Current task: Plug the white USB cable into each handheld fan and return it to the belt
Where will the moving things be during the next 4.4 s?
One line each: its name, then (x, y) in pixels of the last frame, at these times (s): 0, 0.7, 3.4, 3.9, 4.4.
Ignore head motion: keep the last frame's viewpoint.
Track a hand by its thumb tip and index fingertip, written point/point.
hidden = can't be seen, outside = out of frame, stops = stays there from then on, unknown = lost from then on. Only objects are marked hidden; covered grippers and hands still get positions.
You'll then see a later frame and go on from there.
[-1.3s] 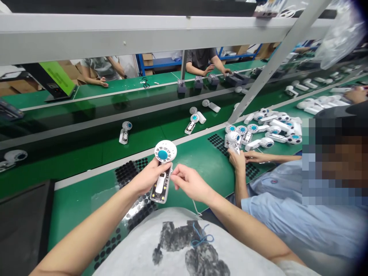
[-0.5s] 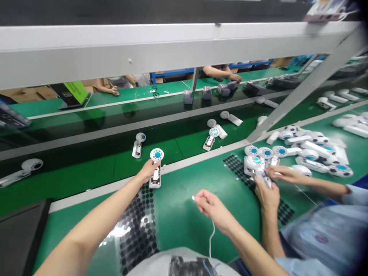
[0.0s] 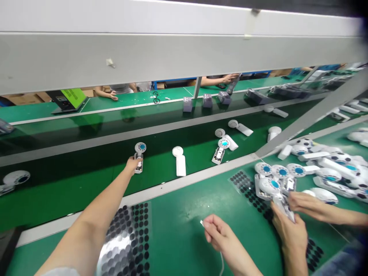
white USB cable: (216, 244) outside hidden hidden outside
white handheld fan: (131, 191) outside (192, 206) stops
white handheld fan: (11, 184) (11, 184) (11, 184) (66, 171) (78, 193)
right hand: (203, 219)/(206, 230) outside unknown

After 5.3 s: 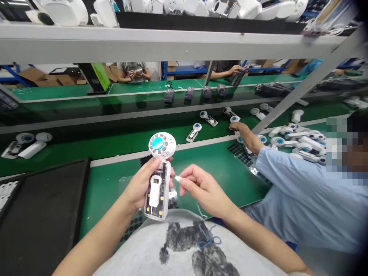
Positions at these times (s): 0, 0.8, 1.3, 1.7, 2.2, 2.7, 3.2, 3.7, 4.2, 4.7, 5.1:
white USB cable: (193, 195) (191, 189) (183, 186) (182, 188) (171, 195) (173, 191) (202, 196) (188, 201) (184, 194) (181, 171) (173, 164)
white handheld fan: (159, 176) (168, 172) (173, 177) (171, 181) (160, 188) (163, 185) (129, 173) (148, 175) (148, 175) (160, 166) (159, 171)
left hand: (163, 158)/(172, 159) (174, 157)/(177, 160) (183, 167)/(179, 161) (179, 170)/(178, 172) (168, 175)/(168, 178) (169, 173)/(169, 180) (131, 166)/(135, 168) (151, 169)/(151, 171) (151, 169)/(151, 171) (152, 152)/(168, 154) (151, 155)/(169, 154)
right hand: (181, 178)/(180, 182) (182, 179)/(182, 182) (182, 189)/(185, 189) (180, 189)/(183, 191) (168, 195)/(171, 197) (169, 194)/(172, 195) (188, 178)/(193, 182) (165, 179)/(164, 179) (164, 177)/(165, 178) (166, 159)/(169, 163) (161, 167)/(165, 172)

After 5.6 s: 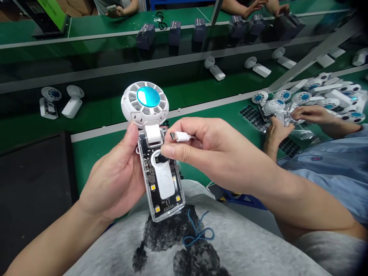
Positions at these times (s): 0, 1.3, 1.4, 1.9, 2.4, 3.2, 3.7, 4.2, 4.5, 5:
white USB cable: (184, 137) (178, 141) (178, 140) (178, 139) (181, 128) (187, 135) (195, 128) (201, 123) (207, 136) (210, 151)
white handheld fan: (155, 152) (155, 150) (155, 150) (154, 146) (153, 142) (156, 90) (176, 62) (187, 64) stops
white handheld fan: (73, 102) (73, 102) (73, 102) (73, 102) (73, 102) (73, 102) (73, 102) (133, 33) (149, 57) (164, 131)
left hand: (131, 130)/(166, 114) (130, 124)/(164, 114) (133, 124)/(163, 114) (135, 122)/(162, 113) (137, 121)/(170, 117) (161, 111)/(161, 113) (174, 74)/(173, 76) (136, 86)/(125, 85) (150, 77)/(153, 84) (167, 95)/(182, 102)
right hand: (160, 147)/(170, 157) (155, 152)/(167, 163) (154, 151)/(166, 162) (158, 150)/(167, 155) (153, 153)/(173, 149) (179, 133)/(175, 121) unknown

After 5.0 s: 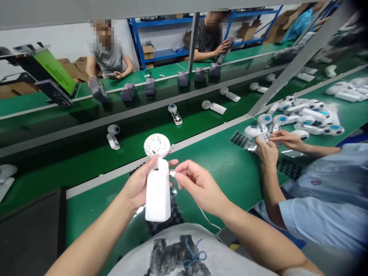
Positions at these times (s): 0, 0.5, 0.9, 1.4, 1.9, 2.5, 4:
white USB cable: (198, 207) (207, 218) (207, 215) (208, 209) (218, 194) (212, 187) (198, 219)
white handheld fan: (158, 179) (163, 183) (166, 178) (172, 175) (187, 155) (196, 150) (189, 156)
white handheld fan: (113, 136) (113, 136) (113, 136) (113, 136) (113, 136) (141, 124) (160, 197)
left hand: (155, 153)/(169, 153) (164, 158)/(170, 162) (174, 161)/(168, 157) (185, 164)/(178, 159) (193, 146)/(190, 148) (145, 125)/(141, 124) (169, 171)/(173, 174)
right hand: (176, 174)/(175, 177) (181, 184)/(180, 187) (179, 187)/(180, 192) (179, 183)/(180, 189) (199, 168)/(202, 164) (198, 159)/(195, 158) (172, 195)/(177, 201)

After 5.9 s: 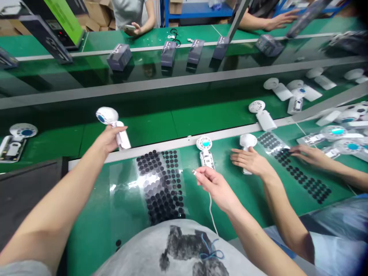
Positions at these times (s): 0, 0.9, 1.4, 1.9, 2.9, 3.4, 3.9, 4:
white USB cable: (210, 203) (223, 271) (226, 248) (225, 211) (208, 208) (199, 221) (202, 256) (204, 261)
white handheld fan: (205, 153) (205, 153) (205, 153) (209, 156) (221, 150) (221, 150) hidden hidden
white handheld fan: (115, 127) outside (179, 224) (205, 165) (204, 151) (204, 151) hidden hidden
white handheld fan: (17, 142) (17, 142) (17, 142) (17, 142) (52, 138) (77, 138) outside hidden
left hand: (127, 128)/(121, 126) (192, 209)/(185, 183) (175, 185)/(168, 173) (204, 159)/(200, 158) (77, 130)/(57, 129) (91, 132)/(80, 132) unknown
right hand: (196, 173)/(194, 177) (188, 228)/(191, 233) (201, 217)/(205, 222) (208, 172)/(216, 164) (193, 177)/(193, 179) (183, 186)/(184, 190) (175, 215)/(174, 217) (174, 218)/(174, 220)

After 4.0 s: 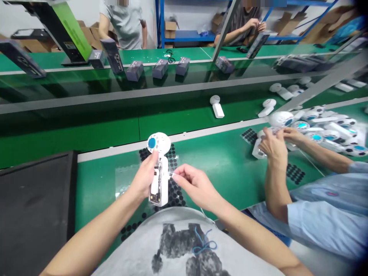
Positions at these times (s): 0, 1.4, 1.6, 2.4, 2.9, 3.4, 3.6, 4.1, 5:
white USB cable: (197, 202) (224, 196) (205, 194) (197, 195) (211, 181) (216, 161) (212, 167) (199, 176) (187, 174)
white handheld fan: (159, 169) (110, 174) (141, 169) (150, 167) (167, 163) hidden hidden hidden hidden
left hand: (162, 152)/(167, 161) (119, 160)/(123, 166) (139, 158)/(141, 161) (153, 160)/(151, 162) (153, 152)/(166, 155) (166, 154)/(181, 143) (149, 158)/(171, 144) (138, 160)/(161, 151) (137, 156)/(161, 141)
right hand: (174, 176)/(174, 179) (199, 178)/(205, 184) (182, 172)/(183, 174) (172, 179)/(172, 178) (189, 157)/(194, 163) (190, 168)/(197, 183) (184, 174)/(192, 193) (176, 186)/(183, 198) (168, 181)/(175, 190)

